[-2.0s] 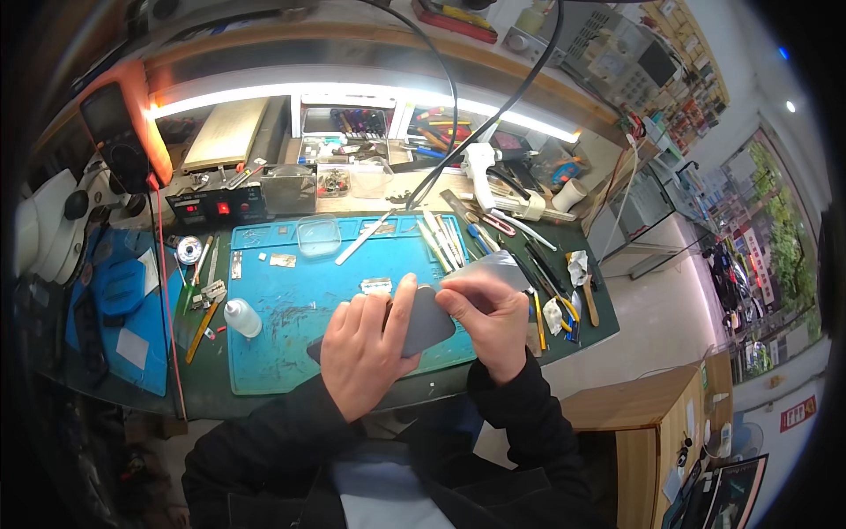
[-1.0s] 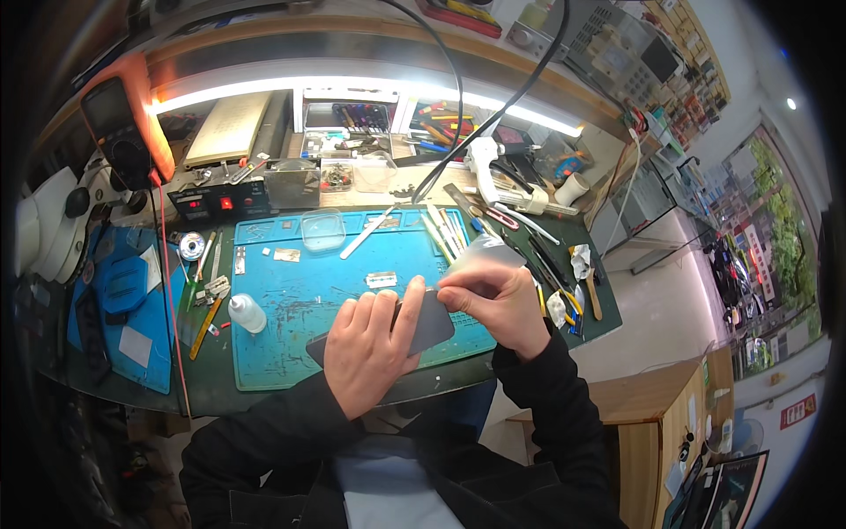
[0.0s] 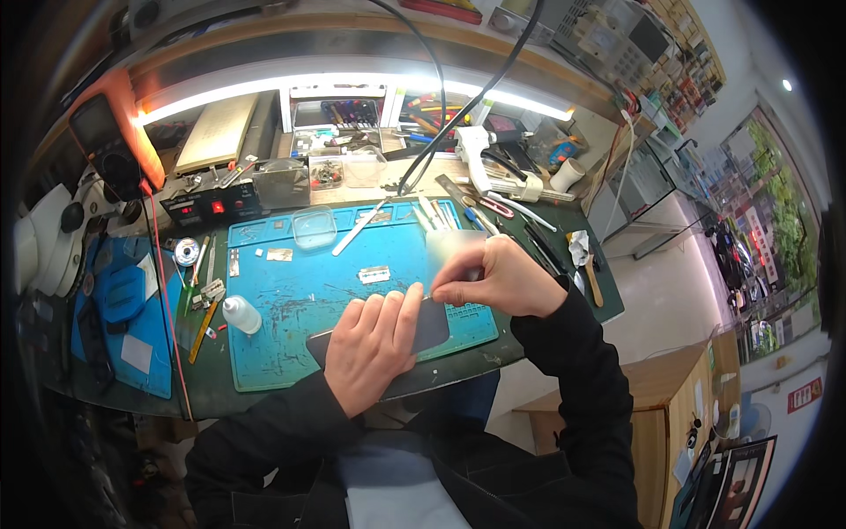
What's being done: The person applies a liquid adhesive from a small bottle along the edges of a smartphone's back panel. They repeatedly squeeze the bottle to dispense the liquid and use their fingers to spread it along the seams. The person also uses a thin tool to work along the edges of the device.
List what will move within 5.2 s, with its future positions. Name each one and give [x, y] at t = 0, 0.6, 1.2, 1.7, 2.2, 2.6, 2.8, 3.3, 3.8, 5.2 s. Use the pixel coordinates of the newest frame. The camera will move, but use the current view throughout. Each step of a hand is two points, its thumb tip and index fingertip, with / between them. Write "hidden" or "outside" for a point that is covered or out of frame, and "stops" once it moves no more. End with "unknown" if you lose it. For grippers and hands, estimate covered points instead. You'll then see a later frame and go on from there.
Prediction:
gray smartphone: [379, 335] [276, 420] [306, 366] [327, 361] [327, 361] [327, 361] [328, 361] [288, 370] [332, 346] [345, 344]
small translucent squeeze bottle: [242, 313] [242, 313] [437, 292] [414, 311] [418, 308] [433, 231] [404, 224] [403, 225] [403, 225] [260, 272]
clear plastic sheet: [456, 258] [422, 275] [388, 292] [388, 292] [388, 292] [388, 292] [388, 292] [348, 297] [414, 281] [414, 281]
thin metal razor blade: [374, 275] [374, 275] [374, 275] [374, 275] [374, 275] [374, 275] [374, 275] [374, 274] [446, 271] [400, 313]
left hand: [403, 342]/[416, 282] [312, 442]/[256, 362] [334, 395]/[328, 321] [275, 352]/[237, 305] [257, 340]/[220, 298] [303, 402]/[263, 328] [315, 415]/[286, 336] [263, 420]/[247, 341] [304, 386]/[305, 313] [271, 293]/[248, 246]
right hand: [440, 298]/[438, 292] [336, 317]/[328, 255] [431, 311]/[433, 262] [437, 321]/[415, 299] [442, 322]/[421, 296] [429, 247]/[441, 211] [398, 239]/[411, 205] [383, 284]/[382, 265] [450, 281]/[452, 267] [401, 326]/[406, 316]

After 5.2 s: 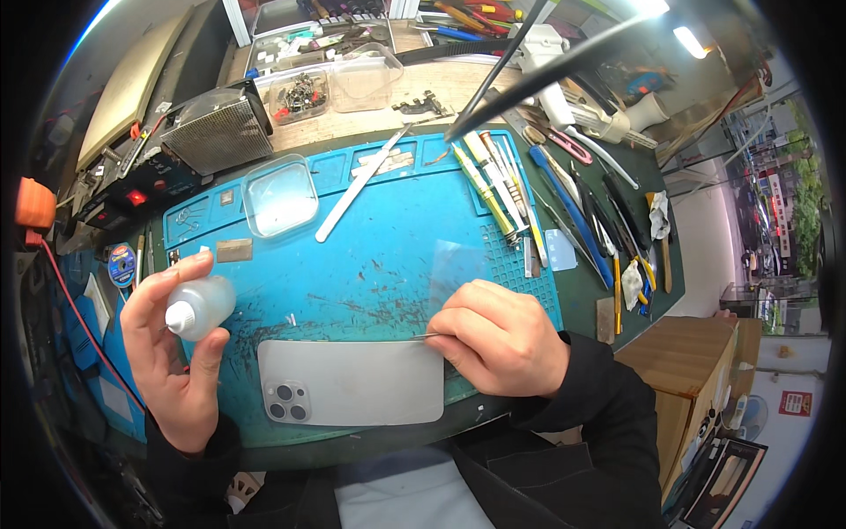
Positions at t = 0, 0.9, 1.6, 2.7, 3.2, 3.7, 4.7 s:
small translucent squeeze bottle: [201, 305] hidden [205, 312] [248, 326] [280, 297] stops

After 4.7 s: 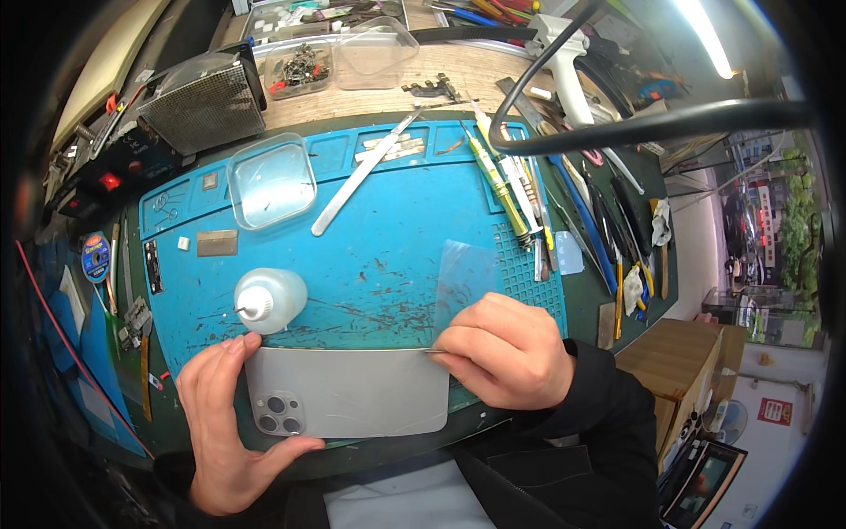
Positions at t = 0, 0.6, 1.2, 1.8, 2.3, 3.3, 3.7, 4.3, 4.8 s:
small translucent squeeze bottle: [270, 299] [270, 299] [270, 299] [270, 299] [268, 283] [341, 335] [340, 329] stops
thin metal razor blade: [438, 352] [437, 350] [432, 351] [436, 340] [433, 335] [431, 328] stops
right hand: [441, 352]/[446, 345] [440, 348]/[445, 342] [433, 348]/[439, 345] [432, 337]/[443, 333] [425, 335]/[442, 330] [421, 331]/[437, 325] stops

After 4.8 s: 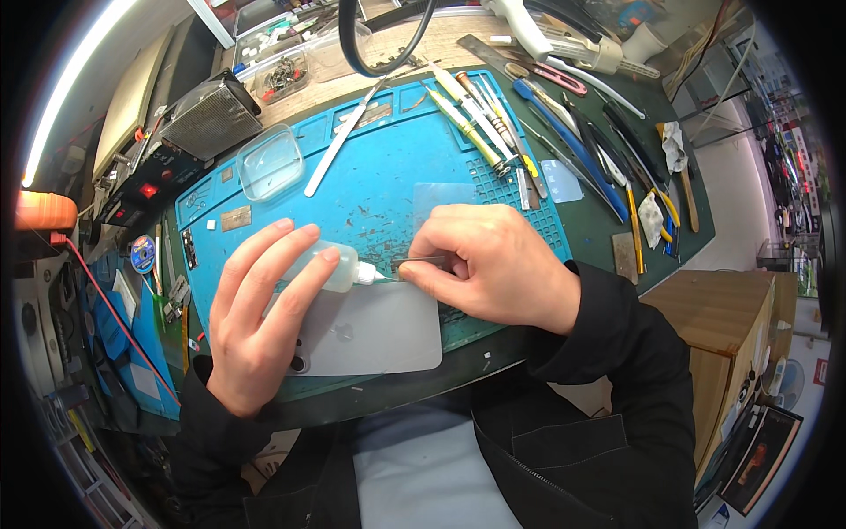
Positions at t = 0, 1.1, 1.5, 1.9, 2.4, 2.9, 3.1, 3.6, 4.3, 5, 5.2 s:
gray smartphone: [356, 329] [356, 329] [356, 329] [349, 328] [344, 340] [343, 343] [343, 343] [342, 347] [342, 345] [353, 330] [350, 332]
small translucent squeeze bottle: [330, 267] [276, 257] stops
clear plastic sheet: [444, 221] [444, 221] [444, 221] [444, 221] [481, 249] [493, 268] [493, 265] [490, 277] [492, 237] [456, 230] [456, 230]
thin metal razor blade: [420, 263] [410, 270] [411, 271] [425, 253] [473, 235] [526, 217] [526, 217] [526, 217] [528, 213] [530, 210] [527, 195]
left hand: [305, 292]/[326, 250] [275, 311]/[208, 257] [332, 386]/[276, 332] [383, 372]/[369, 272] [383, 375]/[380, 306] [388, 377]/[382, 307] [388, 376]/[384, 307] [392, 375]/[384, 310] [389, 374]/[381, 305] [386, 374]/[381, 285] [392, 385]/[372, 294]
right hand: [408, 271]/[424, 263] [413, 268]/[431, 263] [411, 267]/[430, 261] [423, 258]/[433, 249] [465, 324]/[456, 245] [439, 307]/[449, 289] [433, 309]/[443, 291] [433, 316]/[436, 293] [441, 308]/[438, 282] [532, 215]/[537, 193] [529, 216]/[532, 203]

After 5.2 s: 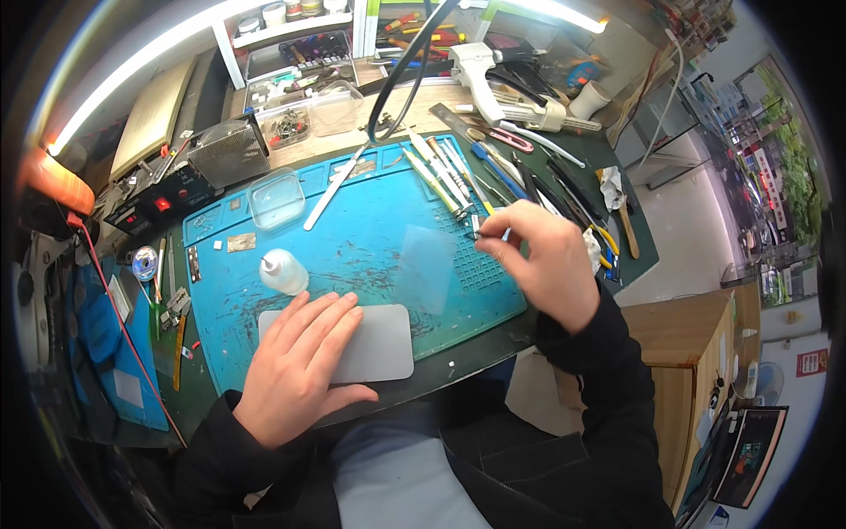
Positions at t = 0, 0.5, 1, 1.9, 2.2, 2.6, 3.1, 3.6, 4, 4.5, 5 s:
thin metal razor blade: [481, 233] [391, 299] [390, 299] [390, 303] [390, 303] [389, 297] [388, 301] [387, 303] [390, 297] stops
left hand: [371, 396]/[357, 311] [367, 394]/[352, 319] [367, 396]/[350, 318] [366, 395]/[351, 319] [366, 396]/[351, 319] [367, 395]/[347, 319] [323, 390]/[284, 324] [328, 390]/[285, 311] unknown
right hand: [484, 250]/[486, 240] [402, 307]/[395, 291] [405, 311]/[400, 294] [408, 315]/[396, 300] [413, 315]/[400, 303] [401, 307]/[394, 294] [401, 311]/[405, 301] [401, 314]/[405, 306] [398, 305]/[401, 300] stops

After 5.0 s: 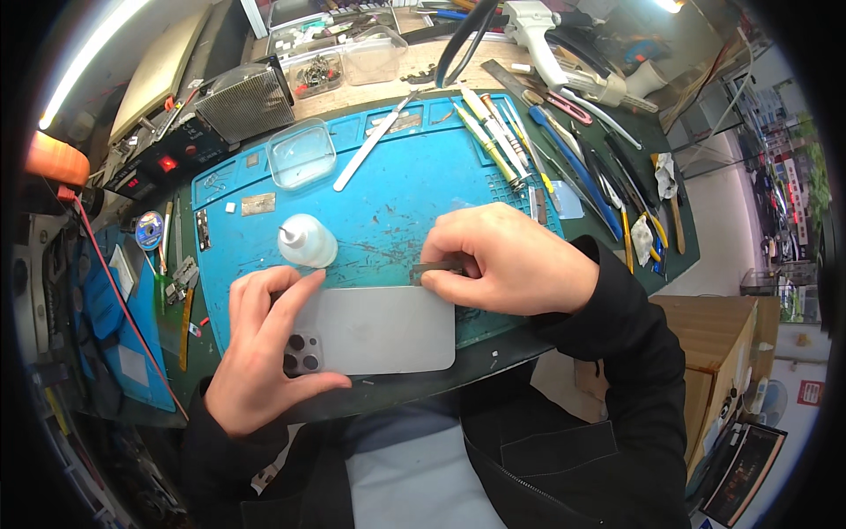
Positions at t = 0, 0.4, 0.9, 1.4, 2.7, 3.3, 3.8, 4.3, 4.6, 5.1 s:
gray smartphone: [366, 331] [360, 346] [354, 343] [356, 344] [345, 370] [344, 367] [350, 360] [344, 358] [344, 358] [351, 361]
clear plastic sheet: hidden hidden hidden hidden hidden hidden [487, 252] [489, 244] [515, 335] [480, 342]
thin metal razor blade: [435, 271] [436, 298] [408, 339] [414, 317] [428, 337] [414, 329] [415, 320] [403, 317] [401, 316] [405, 324]
left hand: [338, 384]/[319, 281] [333, 377]/[305, 318] [320, 353]/[290, 327] [330, 364]/[289, 322] [386, 492]/[375, 485] [385, 339]/[381, 326] [379, 333]/[378, 331] [362, 328]/[357, 326] [361, 329]/[356, 328] [372, 338]/[369, 334]
right hand: [440, 285]/[441, 277] [436, 315]/[440, 304] [421, 337]/[420, 341] [423, 320]/[430, 318] [432, 340]/[436, 333] [423, 330]/[436, 320] [505, 265]/[484, 233] [494, 252]/[489, 214] [485, 336]/[485, 331] [461, 335]/[459, 330]

